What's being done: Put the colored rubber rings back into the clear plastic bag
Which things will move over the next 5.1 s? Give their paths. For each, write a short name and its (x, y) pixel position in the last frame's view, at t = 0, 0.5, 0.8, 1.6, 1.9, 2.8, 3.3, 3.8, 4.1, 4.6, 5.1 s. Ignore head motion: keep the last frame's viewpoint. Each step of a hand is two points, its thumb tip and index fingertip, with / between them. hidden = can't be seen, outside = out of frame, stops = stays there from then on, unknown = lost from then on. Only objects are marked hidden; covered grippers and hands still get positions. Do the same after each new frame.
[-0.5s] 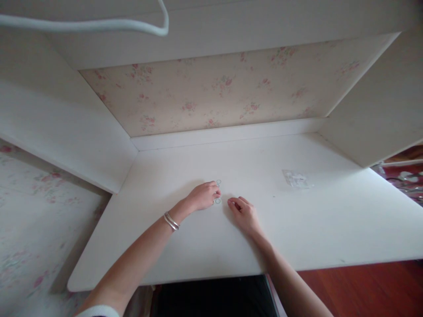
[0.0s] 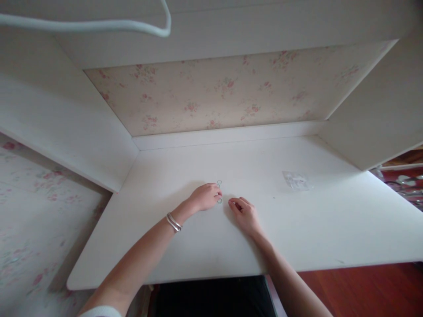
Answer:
green rubber ring: (219, 182) (220, 183) (226, 189) (219, 201) stops
left hand: (219, 195)/(221, 198) (192, 203)/(193, 204) (183, 210)/(185, 210) (184, 209)/(187, 210) (184, 210)/(187, 210) (184, 210)/(187, 211) (190, 206)/(193, 207) (214, 189)/(216, 189) (216, 189)/(218, 188) stops
right hand: (232, 202)/(229, 204) (225, 188)/(221, 185) (228, 190)/(227, 192) (218, 203)/(218, 202) (219, 205)/(220, 202) (217, 199)/(218, 201) (218, 204)/(218, 206) (225, 202)/(222, 204) (222, 205)/(220, 204) stops

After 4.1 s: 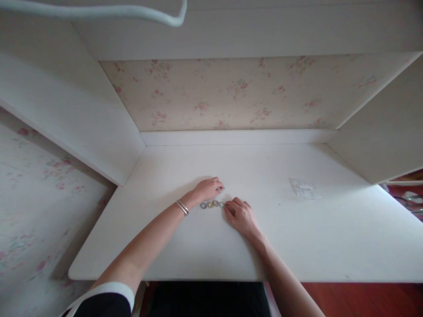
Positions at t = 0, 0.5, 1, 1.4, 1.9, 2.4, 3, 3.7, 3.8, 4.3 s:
clear plastic compartment box: (303, 189) (303, 189) (303, 189) (303, 189) (303, 189) (303, 189) (302, 188) (282, 176) (260, 173) (207, 181)
blue-purple rubber ring: (222, 188) (222, 188) (222, 188) (221, 189) (203, 206) stops
left hand: (221, 190)/(223, 190) (222, 189)/(222, 190) (223, 188)/(222, 189) (219, 189)/(219, 191) (201, 208)/(202, 209) (202, 209)/(203, 208) (195, 203)/(196, 203) (194, 203)/(195, 203) (193, 199)/(195, 199) (207, 194)/(204, 176)
right hand: (227, 207)/(225, 206) (226, 207)/(224, 204) (224, 209)/(222, 205) (229, 204)/(226, 202) (231, 204)/(226, 202) (235, 206)/(231, 205) (290, 189)/(306, 183) (272, 179)/(286, 170) (252, 178)/(264, 167) (208, 186)/(216, 173)

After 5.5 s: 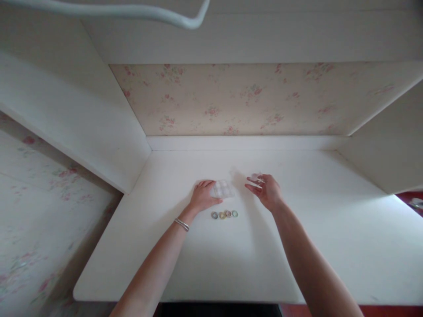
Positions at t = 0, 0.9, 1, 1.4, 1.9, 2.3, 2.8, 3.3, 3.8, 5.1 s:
clear plastic lid: (255, 181) (254, 191) stops
blue-purple rubber ring: (215, 215) (215, 215) (215, 215) (215, 215) (215, 215) (216, 215) (218, 194) (221, 188) stops
blue-purple rubber ring: hidden hidden hidden hidden hidden hidden (216, 216) (216, 216) (216, 216) (222, 198)
left hand: (221, 201)/(218, 184) (219, 206)/(218, 185) (218, 206)/(216, 184) (205, 209)/(207, 208) (217, 222)/(219, 219) (217, 219)/(220, 220) (219, 196)/(221, 196) (219, 189)/(220, 189) (200, 225)/(202, 225) (197, 228)/(199, 228)
right hand: (260, 176)/(253, 176) (264, 197)/(259, 202) (264, 197)/(260, 203) (265, 198)/(260, 197) (266, 199)/(261, 198) (264, 199)/(259, 199) (266, 199)/(260, 198) (270, 202)/(264, 201) (235, 213)/(231, 214) (223, 200)/(220, 202)

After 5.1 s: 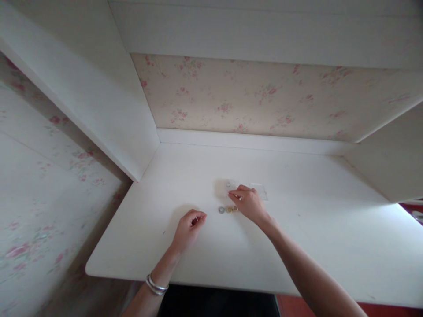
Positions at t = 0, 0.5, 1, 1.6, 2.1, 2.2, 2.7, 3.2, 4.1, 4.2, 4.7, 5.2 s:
blue-purple rubber ring: (221, 210) (221, 210) (221, 210) (223, 210) (221, 202) (224, 197) (229, 184) (228, 185) (228, 185) hidden hidden hidden
left hand: (206, 218)/(207, 218) (206, 219)/(208, 220) (216, 218)/(219, 218) (224, 215)/(225, 214) (224, 204)/(225, 204) (226, 198)/(227, 198) (229, 184)/(230, 185) (202, 224)/(204, 222) (199, 227)/(202, 224) (198, 227)/(202, 224) (205, 233)/(209, 233) (223, 219)/(224, 217)
right hand: (231, 194)/(228, 196) (232, 183)/(231, 186) (254, 205)/(251, 208) (258, 215)/(252, 216) (259, 215)/(252, 216) (259, 215)/(252, 216) (260, 215)/(253, 216) (233, 223)/(228, 218) (233, 195)/(231, 200) (233, 188)/(231, 193) (240, 186)/(238, 187) (237, 219)/(232, 219)

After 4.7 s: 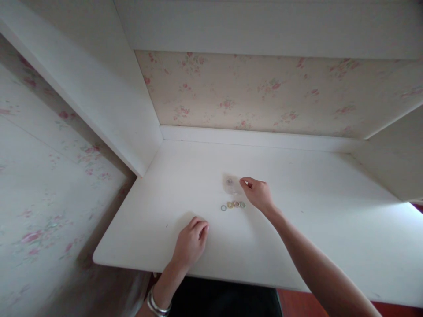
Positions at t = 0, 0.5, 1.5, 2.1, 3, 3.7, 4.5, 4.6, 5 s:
blue-purple rubber ring: (223, 208) (224, 208) (225, 184) (230, 181) (230, 181) (230, 181) (230, 181) hidden hidden
yellow rubber ring: (230, 205) (230, 205) (225, 213) (229, 215) (237, 179) hidden hidden hidden hidden
yellow rubber ring: hidden hidden (230, 204) (230, 204) (230, 204) (232, 204) (234, 194) (237, 188) (239, 180)
left hand: (206, 226)/(210, 226) (224, 213)/(226, 211) (228, 184)/(226, 186) (222, 189)/(222, 190) (218, 212)/(220, 213) (233, 208)/(235, 207) (235, 194)/(235, 193) (238, 189)/(238, 189) (238, 179)/(238, 178)
right hand: (242, 182)/(239, 183) (238, 213)/(233, 213) (231, 218)/(229, 220) (233, 220)/(229, 220) (240, 180)/(237, 182) (262, 202)/(256, 202) stops

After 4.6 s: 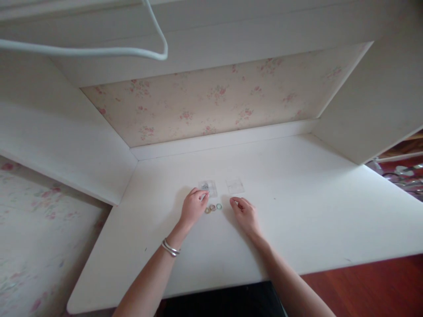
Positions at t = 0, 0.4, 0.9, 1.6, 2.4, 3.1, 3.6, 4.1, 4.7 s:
yellow rubber ring: (208, 210) (208, 210) (206, 211) (208, 204) (210, 186) (210, 186) (210, 186) hidden hidden
yellow rubber ring: hidden hidden hidden (205, 212) (205, 212) (207, 212) (203, 210) (209, 185) (209, 186)
left hand: (207, 195)/(209, 194) (209, 184)/(210, 182) (192, 224)/(196, 220) (193, 224)/(197, 222) (197, 220)/(201, 218) (206, 215)/(208, 216) (200, 210)/(202, 212) (209, 185)/(210, 186) (202, 212)/(205, 213)
right hand: (233, 201)/(230, 201) (233, 200)/(230, 201) (215, 216)/(210, 213) (209, 205)/(207, 208) (215, 200)/(213, 202) (213, 215)/(210, 217) (212, 218)/(211, 220) (212, 215)/(211, 218) (216, 209)/(213, 210)

